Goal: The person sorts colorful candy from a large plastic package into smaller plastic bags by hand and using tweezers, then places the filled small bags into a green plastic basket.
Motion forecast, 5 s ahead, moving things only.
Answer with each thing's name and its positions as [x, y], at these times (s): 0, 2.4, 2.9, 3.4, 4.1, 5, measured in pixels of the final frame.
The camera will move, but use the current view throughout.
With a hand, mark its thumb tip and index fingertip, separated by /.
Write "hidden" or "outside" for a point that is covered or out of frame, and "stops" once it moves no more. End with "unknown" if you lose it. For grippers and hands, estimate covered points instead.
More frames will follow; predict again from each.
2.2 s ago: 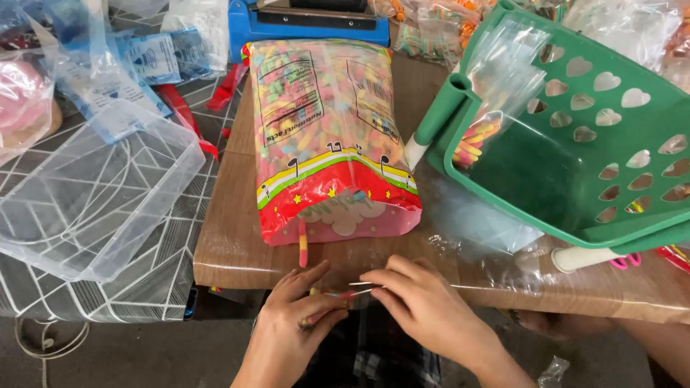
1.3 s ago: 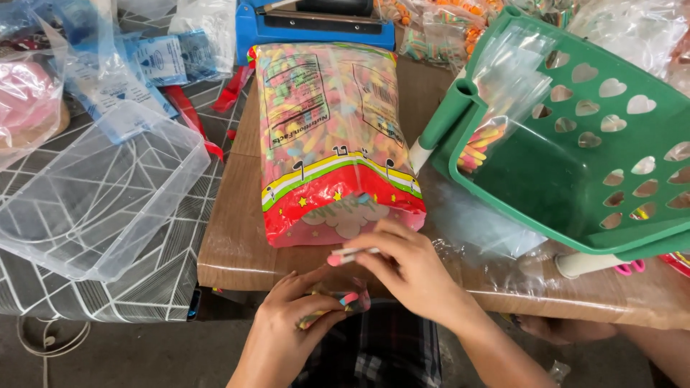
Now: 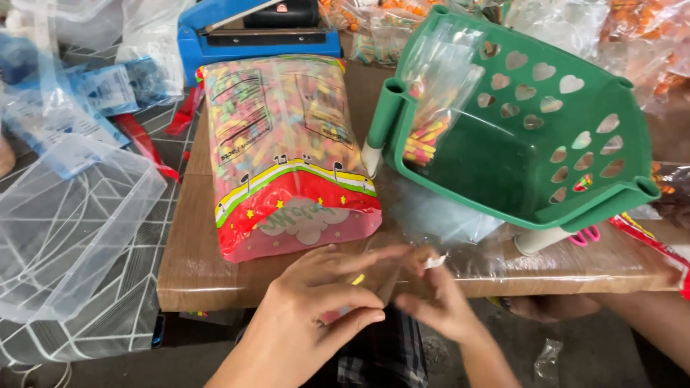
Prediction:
white tweezers: [434, 262] hidden [425, 343] [412, 341] [383, 336] [380, 337]
small clear plastic bag: [363, 287] [471, 98] stops
right hand: [396, 298]/[407, 276] [218, 381]/[213, 376] [409, 350]/[419, 338] [388, 362]/[399, 334] [375, 342]/[373, 326] [374, 345]/[373, 331]

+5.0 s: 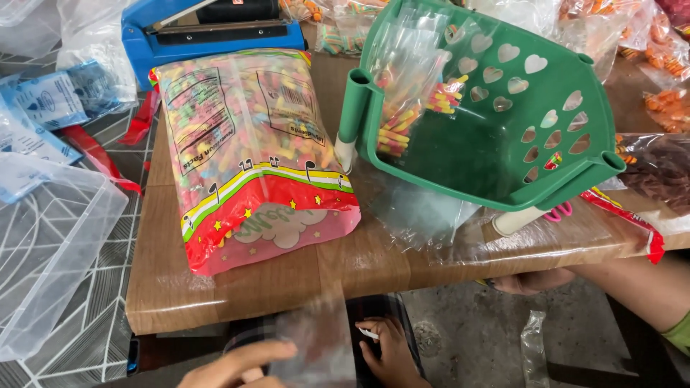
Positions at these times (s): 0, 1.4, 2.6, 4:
white tweezers: [369, 333] hidden [283, 270] [257, 232]
small clear plastic bag: [318, 343] [272, 342] [282, 324] [258, 326]
left hand: [273, 381]/[286, 359] [263, 380]/[258, 372] [276, 322]/[269, 322] [254, 343]/[249, 340]
right hand: [363, 341]/[361, 328] [272, 223]/[286, 222] [295, 262]/[312, 282] [271, 233]/[271, 230]

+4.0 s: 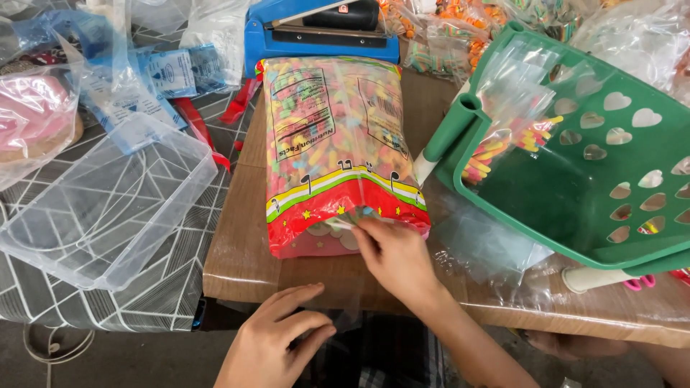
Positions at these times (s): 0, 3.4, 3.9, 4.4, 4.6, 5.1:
white tweezers: [343, 224] hidden hidden hidden hidden [380, 279]
small clear plastic bag: [336, 313] hidden hidden hidden hidden [330, 334]
left hand: [331, 327]/[326, 323] [251, 49]/[248, 33] outside [305, 313]/[326, 309] [322, 362]/[363, 307] [318, 357]/[306, 347]

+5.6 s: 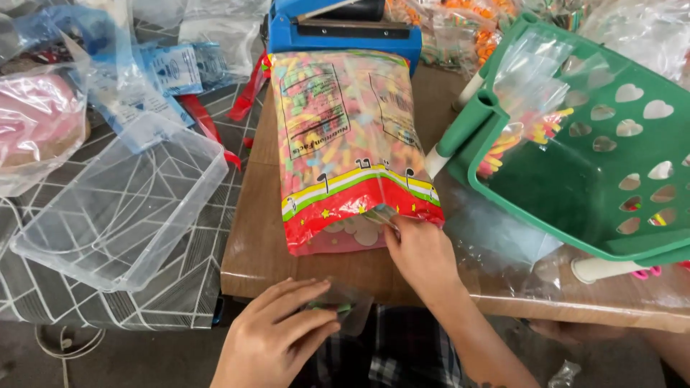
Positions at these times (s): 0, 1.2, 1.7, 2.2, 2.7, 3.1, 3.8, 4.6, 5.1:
white tweezers: [377, 219] [401, 249] [377, 232] [398, 281] [363, 229] [351, 219] [358, 217] [366, 215] [393, 246]
small clear plastic bag: [343, 309] [368, 313] [364, 308] [371, 313] [343, 306] [339, 303] [340, 307] [352, 299] [354, 298]
left hand: [338, 323]/[332, 315] [380, 308]/[377, 307] [359, 296]/[358, 291] [377, 314]/[375, 310] [344, 326]/[343, 318] [338, 323]/[338, 319] [343, 325]/[339, 323] [350, 316]/[349, 310] [358, 313]/[355, 310]
right hand: [388, 230]/[399, 235] [408, 260]/[411, 256] [380, 238]/[397, 248] [412, 288]/[412, 278] [374, 238]/[378, 232] [344, 222]/[352, 227] [364, 215]/[376, 217] [367, 221]/[369, 223] [411, 252]/[408, 246]

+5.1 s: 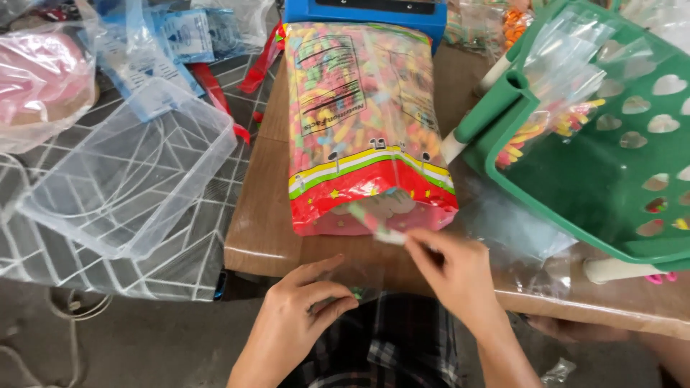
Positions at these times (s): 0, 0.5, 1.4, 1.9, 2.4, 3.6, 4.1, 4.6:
white tweezers: [392, 237] [378, 199] [397, 249] [485, 257] [433, 299] [513, 292] [436, 351] [389, 230]
small clear plastic bag: [349, 289] [357, 289] [350, 304] [359, 241] [354, 216] [391, 263] [417, 344] [363, 314]
yellow and pink gummy worm: hidden hidden [389, 223] [482, 224] [421, 274] [516, 256] [388, 339] [362, 317]
left hand: [353, 304]/[350, 302] [352, 308]/[351, 303] [358, 285]/[358, 283] [351, 185]/[356, 177] [342, 134]/[350, 135] [402, 301]/[400, 299] [423, 385]/[409, 371] [365, 348]/[359, 335]
right hand: [411, 244]/[407, 238] [377, 206]/[376, 198] [420, 260]/[416, 243] [509, 272]/[499, 256] [453, 309]/[448, 293] [548, 306]/[542, 286] [464, 362]/[451, 329] [400, 239]/[397, 228]

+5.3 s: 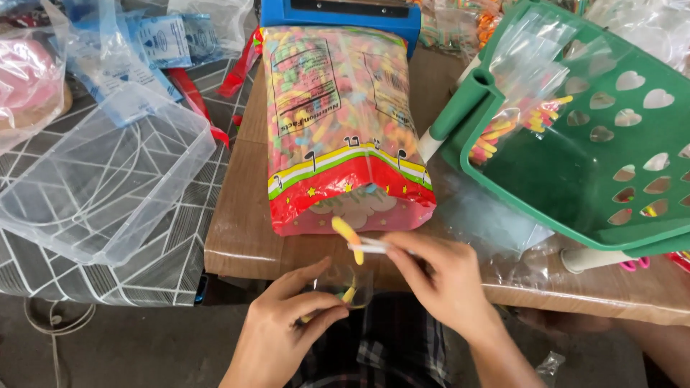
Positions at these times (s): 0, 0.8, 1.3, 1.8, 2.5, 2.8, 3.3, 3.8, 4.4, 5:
white tweezers: [372, 246] [378, 264] [382, 275] [371, 240] [358, 200] [357, 212] [355, 236] [375, 252] [322, 231] [524, 269]
small clear plastic bag: [344, 288] [337, 292] [346, 292] [344, 291] [342, 288] [341, 286] [340, 284] [339, 288] [342, 291] [438, 286]
pink and yellow gummy worm: hidden hidden hidden hidden hidden hidden [327, 219] [312, 239] [307, 241] hidden
left hand: [344, 312]/[339, 306] [335, 309]/[333, 303] [349, 310]/[348, 304] [344, 310]/[343, 304] [342, 308]/[345, 300] [340, 307]/[342, 300] [340, 304]/[341, 298] [339, 296]/[340, 289] [342, 309]/[343, 303] [434, 309]/[434, 300]
right hand: [391, 251]/[385, 244] [345, 209]/[347, 210] [395, 281]/[390, 272] [362, 189]/[368, 190] [362, 207]/[360, 198] [335, 185]/[342, 184] [371, 239]/[367, 238] [393, 260]/[388, 246] [338, 230]/[338, 229] [538, 283]/[526, 268]

